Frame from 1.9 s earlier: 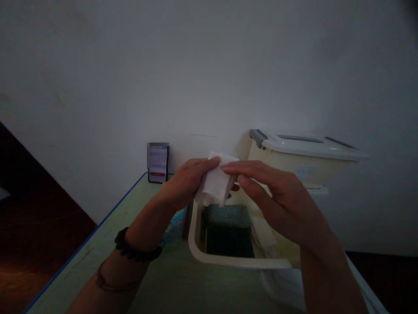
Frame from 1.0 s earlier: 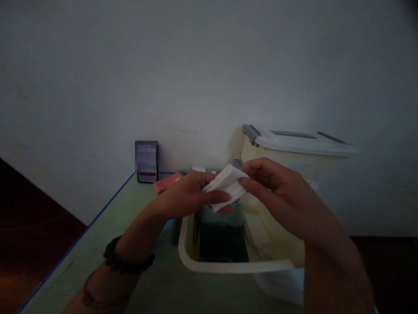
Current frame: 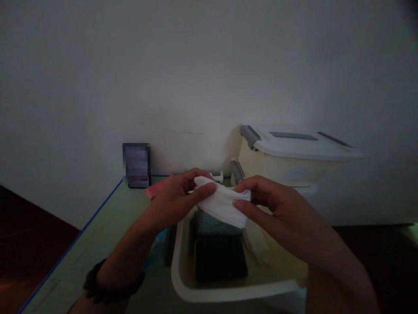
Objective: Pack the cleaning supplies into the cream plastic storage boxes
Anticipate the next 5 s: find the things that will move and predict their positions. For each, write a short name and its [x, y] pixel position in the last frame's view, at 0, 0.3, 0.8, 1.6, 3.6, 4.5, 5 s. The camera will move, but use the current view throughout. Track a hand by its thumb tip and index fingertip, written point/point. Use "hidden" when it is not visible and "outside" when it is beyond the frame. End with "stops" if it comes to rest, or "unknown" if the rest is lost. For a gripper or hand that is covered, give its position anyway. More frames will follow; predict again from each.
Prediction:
folded white cloth: [223, 202] [224, 199] [229, 189] [253, 215] [254, 233] hidden hidden
clear bottle with blue label and cap: [157, 247] [157, 247] [157, 247] [157, 247] [157, 247] [157, 247] [155, 256]
left hand: [218, 189]/[215, 186] [223, 198]/[217, 184] [220, 186]/[213, 186] [232, 230]/[234, 225] [220, 241]/[219, 236] [189, 219]/[193, 211] [164, 252]/[177, 233]
right hand: [236, 203]/[233, 198] [237, 199]/[235, 190] [241, 182]/[240, 174] [255, 210]/[248, 202] [246, 223]/[242, 210] [235, 232]/[234, 221] [219, 236]/[217, 225]

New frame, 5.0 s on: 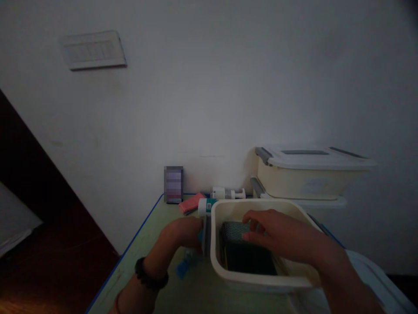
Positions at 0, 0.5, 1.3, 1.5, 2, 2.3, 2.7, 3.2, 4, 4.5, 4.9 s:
clear bottle with blue label and cap: [192, 256] [185, 218] [241, 203] [232, 205] [230, 215] [225, 231] [229, 243] [225, 227] [234, 248] [291, 208] [267, 213]
cream storage box with sponges: [265, 250] [265, 250] [265, 250] [265, 250] [265, 250] [265, 250] [265, 250] [265, 250] [265, 250] [271, 243] [237, 252]
left hand: [199, 252]/[209, 239] [184, 228]/[188, 221] [211, 236]/[208, 188] [199, 233]/[196, 180] [206, 188]/[212, 188] [195, 183]/[207, 202] [199, 190]/[209, 210] [191, 177]/[193, 199] [196, 183]/[199, 206] [223, 215]/[217, 209] [195, 208]/[200, 209]
right hand: [246, 234]/[244, 229] [248, 230]/[245, 224] [274, 195]/[269, 183] [266, 226]/[255, 194] [225, 239]/[224, 220] [224, 256]/[224, 236] [231, 289]/[226, 251] [230, 262]/[223, 224] [244, 299]/[225, 249] [286, 226]/[275, 207] [262, 235]/[250, 211]

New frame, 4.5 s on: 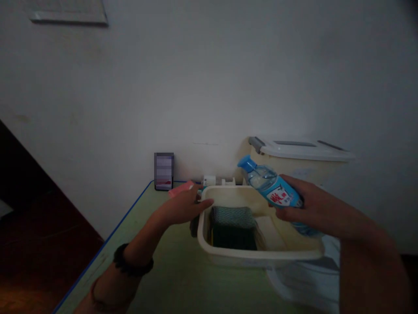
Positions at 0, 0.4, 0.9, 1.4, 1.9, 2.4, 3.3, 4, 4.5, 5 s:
clear bottle with blue label and cap: [280, 194] [257, 198] [221, 209] [214, 223] [211, 226] [217, 239] [213, 236] stops
cream storage box with sponges: [258, 227] [226, 235] [216, 242] [212, 247] [215, 248] [214, 253] [208, 249] [206, 242] [213, 241] [211, 242]
white box lid with grey handle: [310, 277] [310, 277] [310, 277] [310, 277] [310, 277] [310, 277] [310, 277] [329, 279] [314, 270] [321, 274]
left hand: [214, 201]/[208, 196] [187, 194]/[191, 195] [184, 199]/[187, 193] [192, 186]/[194, 193] [193, 187]/[196, 195] [196, 189]/[195, 202] [198, 187]/[199, 199] [199, 188]/[199, 191] stops
right hand: [273, 210]/[264, 194] [252, 218]/[240, 197] [219, 227]/[215, 207] [221, 239]/[214, 219] [218, 241]/[212, 223] [222, 258]/[222, 237] [222, 236]/[223, 224] [288, 246]/[286, 246] [295, 257]/[283, 245] [295, 255]/[290, 247]

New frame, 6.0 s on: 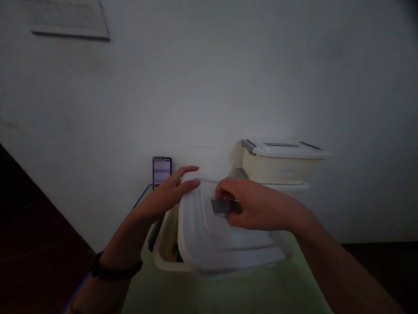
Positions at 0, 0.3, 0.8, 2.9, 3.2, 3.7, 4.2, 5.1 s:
cream storage box with sponges: [168, 246] [168, 246] [168, 246] [215, 258] [216, 259] [219, 258] [212, 258] [208, 258]
white box lid with grey handle: [229, 225] [219, 209] [229, 208] [216, 220] [217, 220] [218, 220] [210, 220] [207, 219]
left hand: [198, 178]/[199, 170] [181, 176]/[185, 166] [184, 170]/[188, 165] [174, 191]/[180, 196] [167, 207]/[180, 189] [177, 204]/[185, 190] [193, 184]/[196, 186] [192, 180]/[195, 186]
right hand: [235, 213]/[222, 205] [229, 193]/[221, 185] [252, 177]/[245, 175] [232, 192]/[232, 199] [232, 192]/[231, 199] [233, 190]/[237, 199] [240, 181]/[235, 195] [224, 186]/[220, 188]

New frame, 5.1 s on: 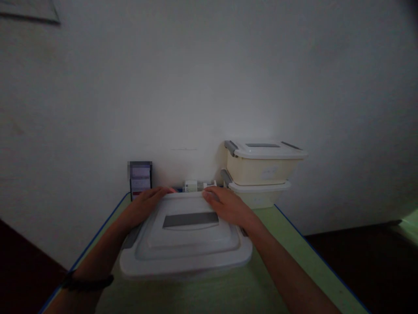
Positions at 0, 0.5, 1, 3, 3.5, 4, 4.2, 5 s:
cream storage box with sponges: [188, 278] [184, 279] [187, 270] [172, 277] [183, 218] [277, 166] [275, 166] [263, 171]
white box lid with grey handle: [189, 231] [187, 230] [185, 228] [174, 229] [187, 174] [279, 133] [278, 137] [265, 150]
cream storage box with white lid: [263, 162] [263, 162] [259, 163] [296, 233] [296, 233] [296, 233] [296, 233] [294, 229]
right hand: [205, 194]/[202, 195] [233, 204]/[216, 210] [263, 159]/[263, 148] [216, 226]/[214, 203] [241, 169]/[235, 156] [327, 128]/[312, 123] [318, 132]/[307, 129] [312, 191]/[306, 191]

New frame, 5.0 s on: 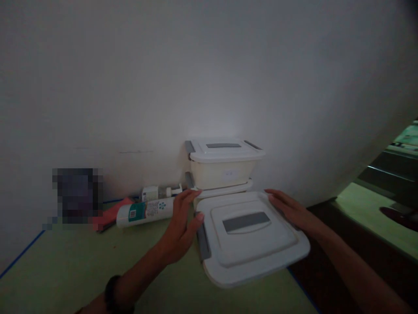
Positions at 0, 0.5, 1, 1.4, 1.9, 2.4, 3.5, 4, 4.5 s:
cream storage box with white lid: [248, 234] [180, 262] [127, 266] [128, 271] [135, 270] [135, 266] [128, 269] [127, 269] [132, 265]
left hand: [199, 213]/[201, 193] [92, 272]/[117, 243] [37, 262]/[52, 244] [50, 273]/[54, 251] [38, 268]/[64, 242] [55, 260]/[74, 246] [120, 236]/[130, 213] [122, 234]/[131, 213] [121, 232]/[130, 212]
right hand: [266, 193]/[263, 191] [214, 224]/[213, 208] [152, 239]/[153, 226] [142, 242]/[143, 224] [146, 233]/[149, 224] [144, 237]/[146, 225] [181, 232]/[180, 228] [183, 226]/[181, 229] [194, 217]/[194, 229]

